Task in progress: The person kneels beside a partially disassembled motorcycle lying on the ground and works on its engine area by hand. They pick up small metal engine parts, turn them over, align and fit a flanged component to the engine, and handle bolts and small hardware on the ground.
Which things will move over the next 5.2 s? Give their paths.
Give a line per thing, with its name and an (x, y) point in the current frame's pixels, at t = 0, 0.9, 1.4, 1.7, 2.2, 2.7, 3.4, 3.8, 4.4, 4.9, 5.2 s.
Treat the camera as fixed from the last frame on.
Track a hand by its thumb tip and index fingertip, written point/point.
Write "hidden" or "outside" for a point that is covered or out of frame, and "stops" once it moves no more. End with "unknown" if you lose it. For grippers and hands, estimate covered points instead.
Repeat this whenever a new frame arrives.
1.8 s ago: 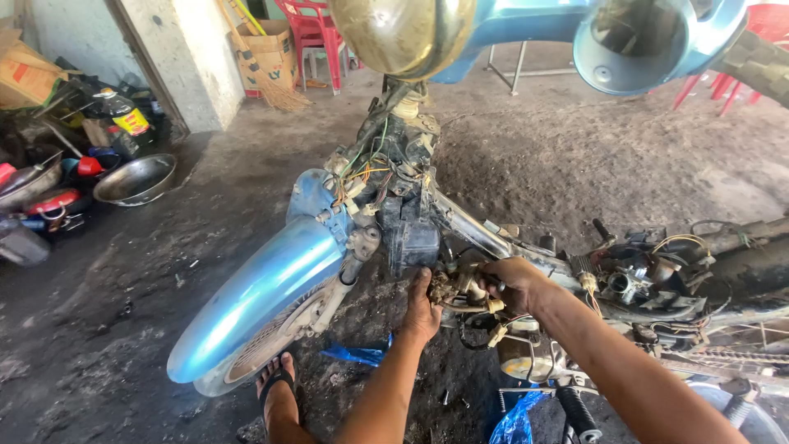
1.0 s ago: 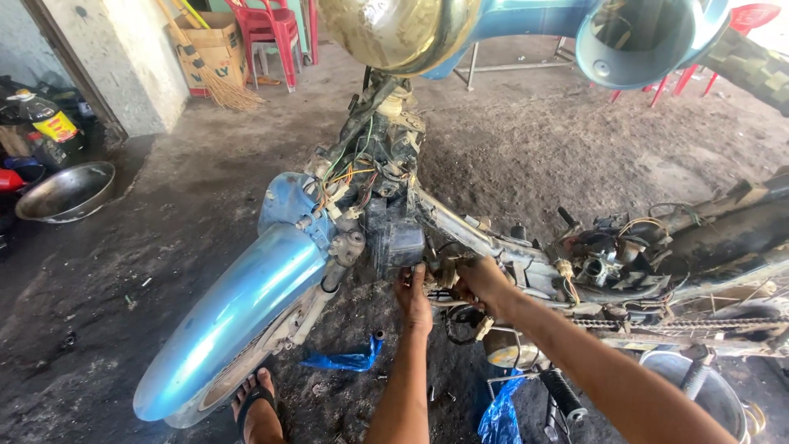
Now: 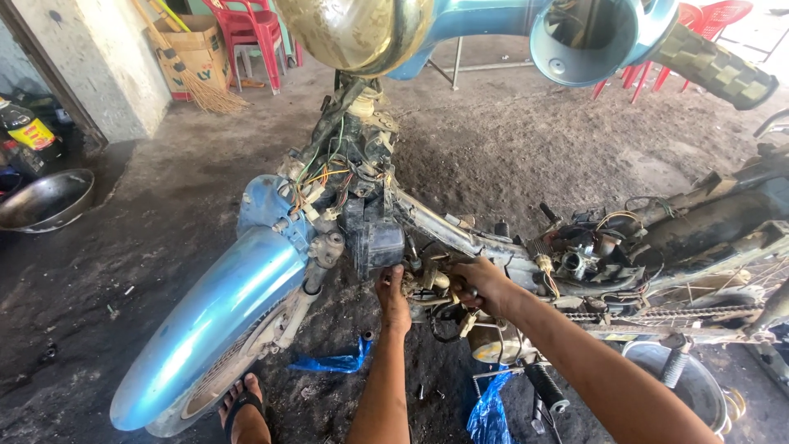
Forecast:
small metal wrench: (472, 292) (465, 279) (461, 272) (461, 272) (460, 273) (458, 273) (462, 266) (465, 262) hidden hidden hidden
right hand: (450, 268)/(452, 281) (452, 270)/(451, 284) (445, 261)/(448, 270) (450, 280)/(447, 284) (442, 284)/(439, 275) (443, 263)/(445, 271) (452, 293)/(448, 264) (450, 256)/(458, 259) (452, 278)/(455, 276) (439, 267)/(436, 267) (438, 265)/(439, 274)

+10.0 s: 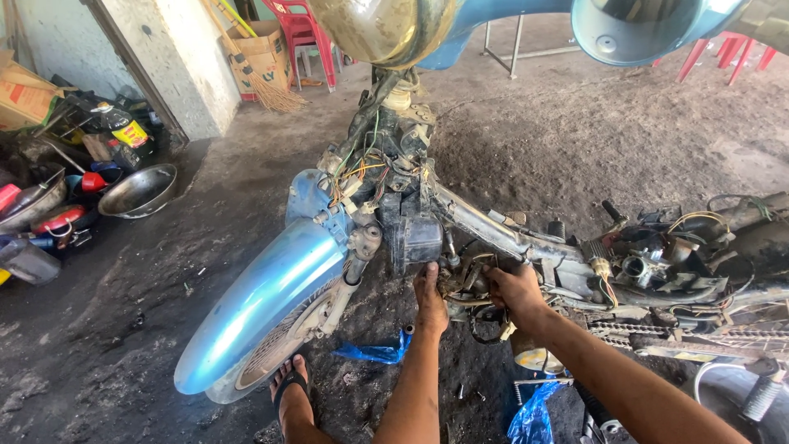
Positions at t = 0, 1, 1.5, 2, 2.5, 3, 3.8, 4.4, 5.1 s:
curved metal intake pipe: (473, 270) (473, 270) (476, 272) (500, 293) (518, 339) (495, 373) (468, 357) (477, 344) (497, 339)
small metal wrench: hidden hidden hidden (504, 278) (517, 310) (513, 333) (499, 333) (505, 328) (512, 322)
left hand: (433, 266)/(442, 262) (430, 267)/(441, 270) (429, 267)/(439, 271) (424, 267)/(423, 273) (408, 275)/(407, 274) (474, 345)/(501, 342) (452, 330)/(476, 352) (474, 358)/(465, 314) (459, 344)/(480, 305)
right hand: (486, 270)/(487, 278) (468, 280)/(478, 275) (488, 274)/(482, 260) (494, 291)/(498, 266) (517, 324)/(500, 315) (515, 358)/(482, 339) (492, 352)/(488, 342) (503, 323)/(500, 372) (508, 349)/(489, 345)

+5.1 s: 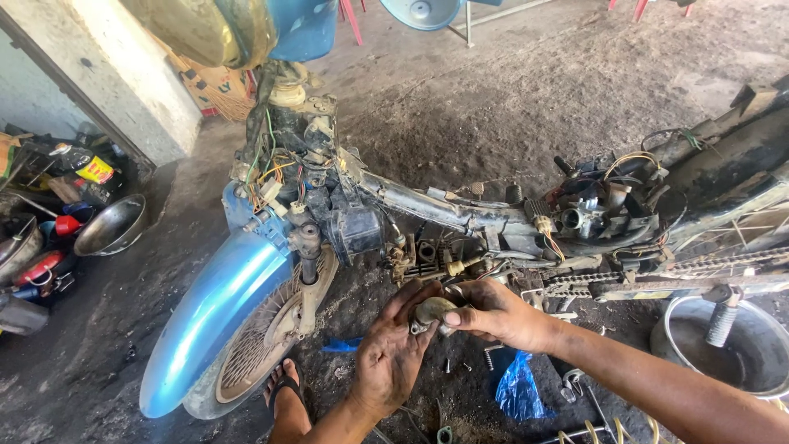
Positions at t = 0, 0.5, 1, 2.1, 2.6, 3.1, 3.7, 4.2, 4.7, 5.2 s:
curved metal intake pipe: (432, 311) (444, 316) (440, 309) (446, 311) (439, 290) (438, 296) (440, 291) (438, 293) (443, 294) (446, 299)
small metal wrench: (456, 292) (475, 308) (468, 295) hidden hidden (484, 282) hidden hidden hidden hidden
black flange spacer: hidden hidden hidden hidden (470, 295) (466, 304) (468, 299) (465, 301) (469, 302) (468, 312)
left hand: (397, 322)/(420, 281) (434, 346)/(433, 298) (432, 336)/(435, 302) (445, 332)/(435, 298) (412, 308)/(417, 290) (426, 315)/(425, 303) (419, 313)/(421, 297) (416, 308)/(415, 296) (420, 310)/(421, 303) (429, 309)/(424, 295)
right hand: (448, 319)/(442, 318) (465, 333)/(451, 320) (454, 309)/(448, 314) (452, 286)/(449, 321) (470, 263)/(460, 295) (460, 284)/(450, 275) (462, 281)/(452, 277) (460, 284)/(452, 280) (463, 283)/(448, 287) (467, 291)/(455, 292)

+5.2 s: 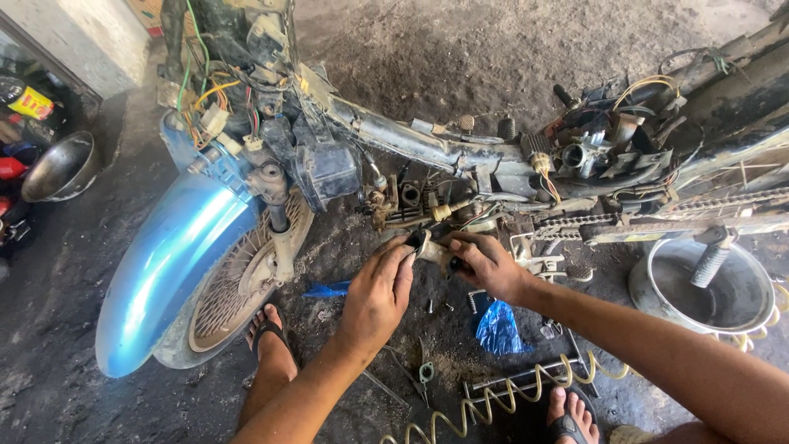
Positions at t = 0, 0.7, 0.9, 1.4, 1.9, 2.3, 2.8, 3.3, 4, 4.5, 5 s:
curved metal intake pipe: (433, 250) (430, 258) (431, 261) (428, 256) (424, 258) (426, 265) (427, 271) (416, 296) (415, 295) (408, 295) (403, 292)
black flange spacer: (456, 264) (453, 272) (454, 274) (447, 273) hidden hidden hidden hidden (428, 278) (425, 273) (418, 272)
left hand: (413, 263)/(408, 247) (401, 257)/(401, 248) (405, 257)/(404, 249) (418, 273)/(411, 254) (423, 275)/(405, 262) (423, 270)/(431, 268) (419, 276)/(432, 266) (411, 268)/(432, 271) (411, 264)/(426, 267) (407, 264)/(422, 264) (397, 259)/(414, 267)
right hand: (455, 241)/(442, 242) (450, 247)/(435, 251) (451, 247)/(435, 252) (459, 229)/(437, 243) (434, 273)/(436, 231) (436, 273)/(439, 238) (436, 278)/(437, 247) (423, 294)/(417, 236) (413, 291)/(417, 248) (417, 291)/(421, 245) (421, 290)/(421, 254)

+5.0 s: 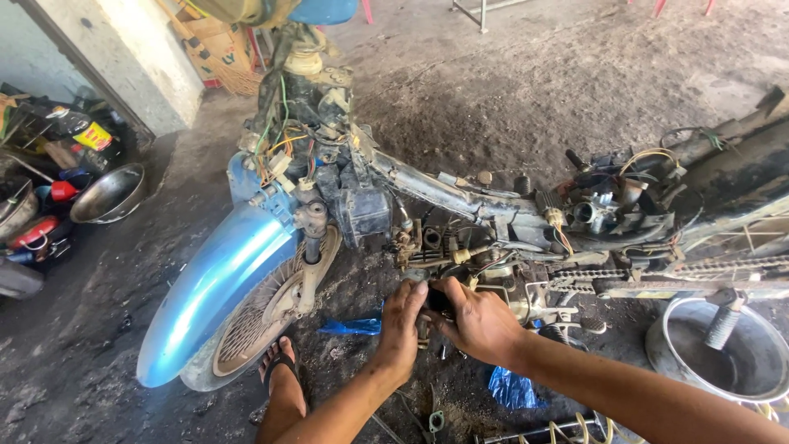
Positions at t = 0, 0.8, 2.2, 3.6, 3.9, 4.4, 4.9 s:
curved metal intake pipe: (423, 321) (414, 316) (421, 311) (424, 312) (425, 292) (583, 200) (556, 179)
black flange spacer: (438, 302) (432, 302) (456, 315) (504, 259) hidden hidden hidden
left hand: (420, 287)/(434, 298) (397, 287)/(423, 298) (397, 284)/(427, 298) (428, 298)/(435, 308) (446, 296)/(438, 291) (602, 214)/(592, 182) (559, 185)/(559, 174)
right hand: (439, 321)/(440, 287) (429, 320)/(437, 291) (442, 321)/(436, 298) (480, 266)/(479, 273) (466, 355)/(475, 346) (446, 394)/(459, 378) (457, 386)/(463, 370)

